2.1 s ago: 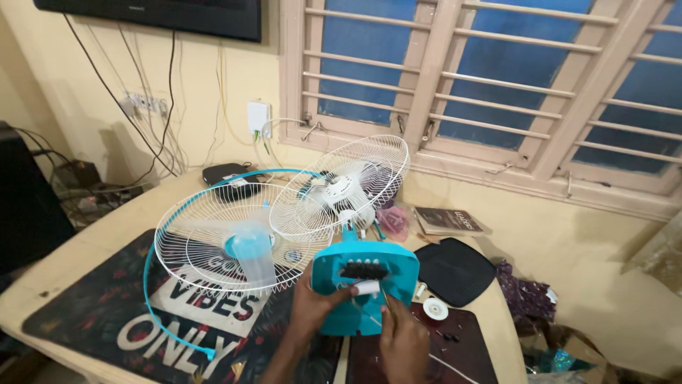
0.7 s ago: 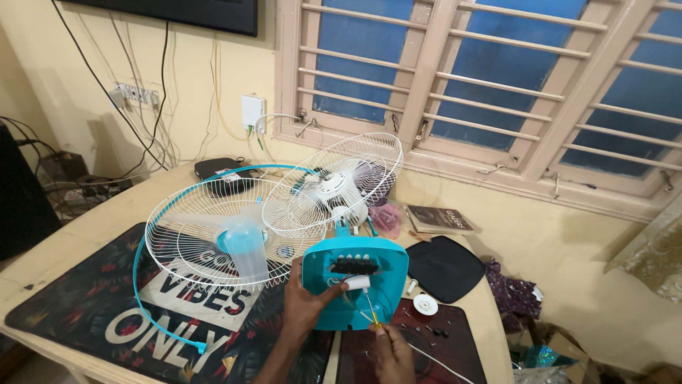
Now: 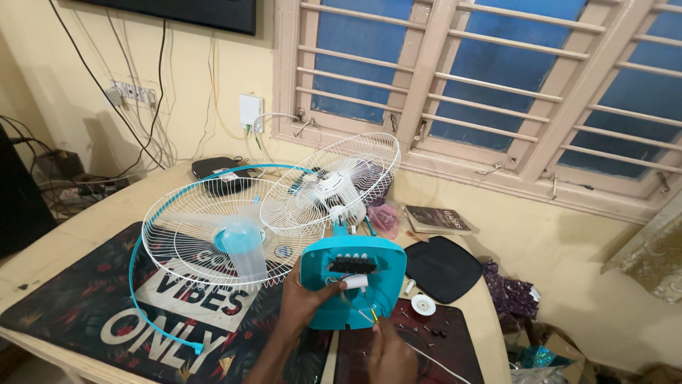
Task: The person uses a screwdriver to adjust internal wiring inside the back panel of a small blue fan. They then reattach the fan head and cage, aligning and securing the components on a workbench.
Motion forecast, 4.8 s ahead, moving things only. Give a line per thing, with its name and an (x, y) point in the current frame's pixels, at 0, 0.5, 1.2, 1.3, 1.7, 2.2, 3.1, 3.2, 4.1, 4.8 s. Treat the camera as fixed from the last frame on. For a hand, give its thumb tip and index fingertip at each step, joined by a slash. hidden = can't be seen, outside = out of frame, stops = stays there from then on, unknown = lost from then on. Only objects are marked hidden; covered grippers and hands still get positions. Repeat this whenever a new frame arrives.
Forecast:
right hand: (377, 326)/(379, 315) (381, 340)/(380, 309) (386, 330)/(368, 326) (385, 329)/(368, 326) (383, 328)/(368, 325) (378, 323)/(368, 321) (384, 325)/(386, 309) (389, 321)/(386, 312) (383, 326)/(367, 327) (377, 326)/(382, 312)

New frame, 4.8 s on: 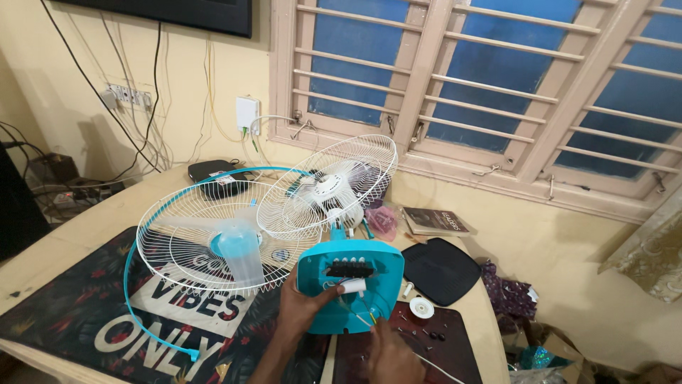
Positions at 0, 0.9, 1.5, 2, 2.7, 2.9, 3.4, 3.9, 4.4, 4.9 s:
right hand: (375, 331)/(380, 317) (387, 332)/(372, 333) (381, 330)/(364, 334) (378, 328)/(364, 336) (373, 333)/(378, 315) (376, 330)/(379, 315) (388, 331)/(369, 335) (382, 331)/(365, 335) (381, 329)/(368, 335) (375, 330)/(379, 320)

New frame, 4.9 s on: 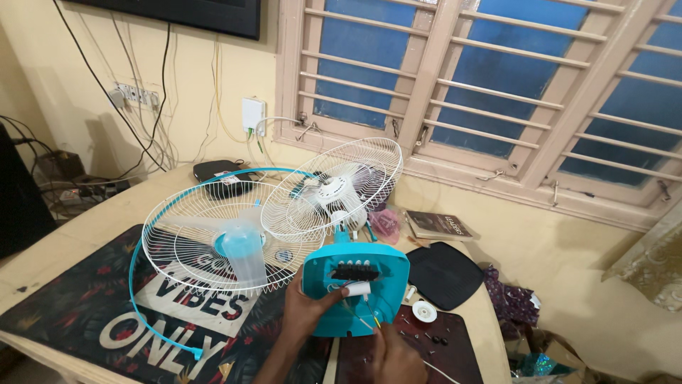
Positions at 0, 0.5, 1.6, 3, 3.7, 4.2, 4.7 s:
right hand: (379, 333)/(383, 323) (380, 334)/(384, 320) (386, 333)/(369, 339) (377, 331)/(380, 325) (379, 339)/(382, 327) (386, 332)/(368, 339) (385, 332)/(368, 340)

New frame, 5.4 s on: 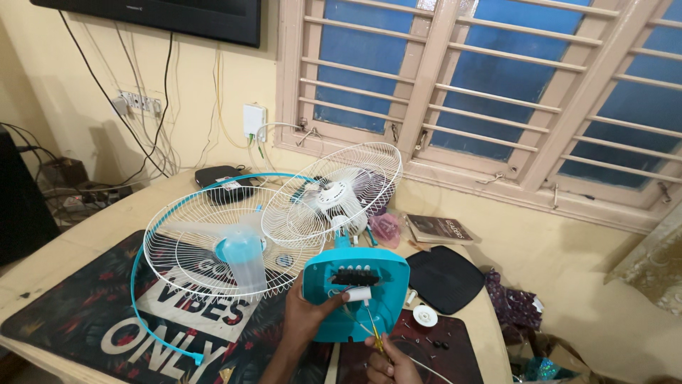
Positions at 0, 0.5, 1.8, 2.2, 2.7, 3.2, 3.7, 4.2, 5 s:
yellow-handled screwdriver: (377, 339) (377, 331) (380, 339) (378, 340) (377, 339) (377, 331) (380, 339) (429, 318) hidden
right hand: (386, 336)/(369, 343) (383, 333)/(370, 343) (389, 336)/(371, 345) (386, 337)/(370, 346) (384, 334)/(368, 343) (376, 335)/(379, 333) (379, 344)/(384, 329) (428, 323)/(430, 311) (392, 318)/(396, 320)

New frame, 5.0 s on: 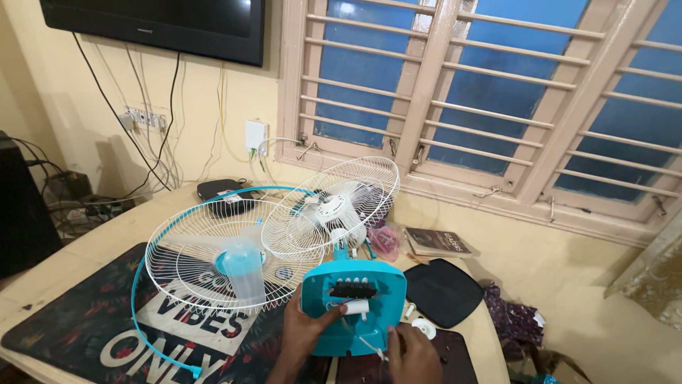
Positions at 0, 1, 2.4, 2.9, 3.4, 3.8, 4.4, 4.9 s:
small metal screw: hidden (364, 318) (365, 317) (365, 318) (367, 323) (387, 334) (420, 352) (445, 366)
left hand: (344, 307)/(330, 284) (344, 309)/(329, 286) (348, 312)/(320, 283) (350, 313)/(313, 275) (349, 313)/(319, 286) (349, 313)/(316, 286) (350, 314)/(314, 286) (350, 314)/(309, 284)
right hand: (391, 328)/(394, 330) (364, 320)/(364, 323) (364, 320)/(365, 324) (365, 323)/(368, 325) (366, 326)/(370, 325) (370, 328)/(374, 328) (417, 339)/(418, 335) (449, 367)/(453, 362)

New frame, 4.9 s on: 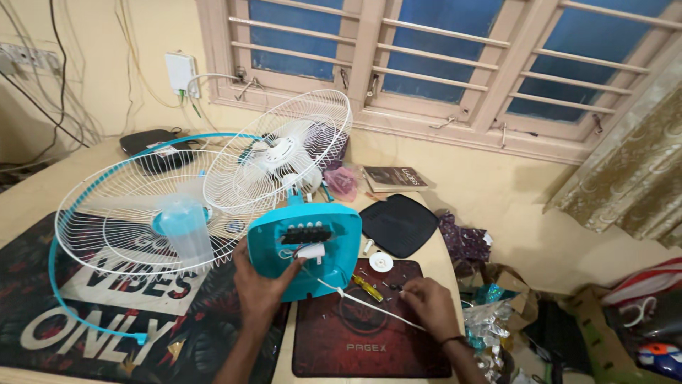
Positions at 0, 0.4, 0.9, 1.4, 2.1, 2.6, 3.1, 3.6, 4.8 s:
black push-button switch block: (305, 235) (305, 235) (305, 235) (305, 235) (312, 235) (316, 237) (314, 246) (330, 271) (319, 309)
white cylindrical capacitor: (311, 251) (307, 249) (309, 248) (308, 252) (314, 256) (316, 260) (318, 268) (326, 287) (320, 327)
left hand: (302, 261)/(253, 236) (298, 260)/(257, 240) (300, 259)/(261, 242) (297, 262)/(262, 245) (300, 271)/(239, 245) (288, 279)/(278, 264) (289, 273)/(285, 256) (296, 291)/(294, 284) (267, 280)/(266, 263)
right hand: (405, 294)/(409, 289) (404, 293)/(406, 289) (403, 280)/(403, 277) (330, 266)/(339, 248) (331, 242)/(332, 231) (335, 243)/(336, 233) (337, 251)/(336, 240) (351, 278)/(351, 269) (337, 312)/(339, 302)

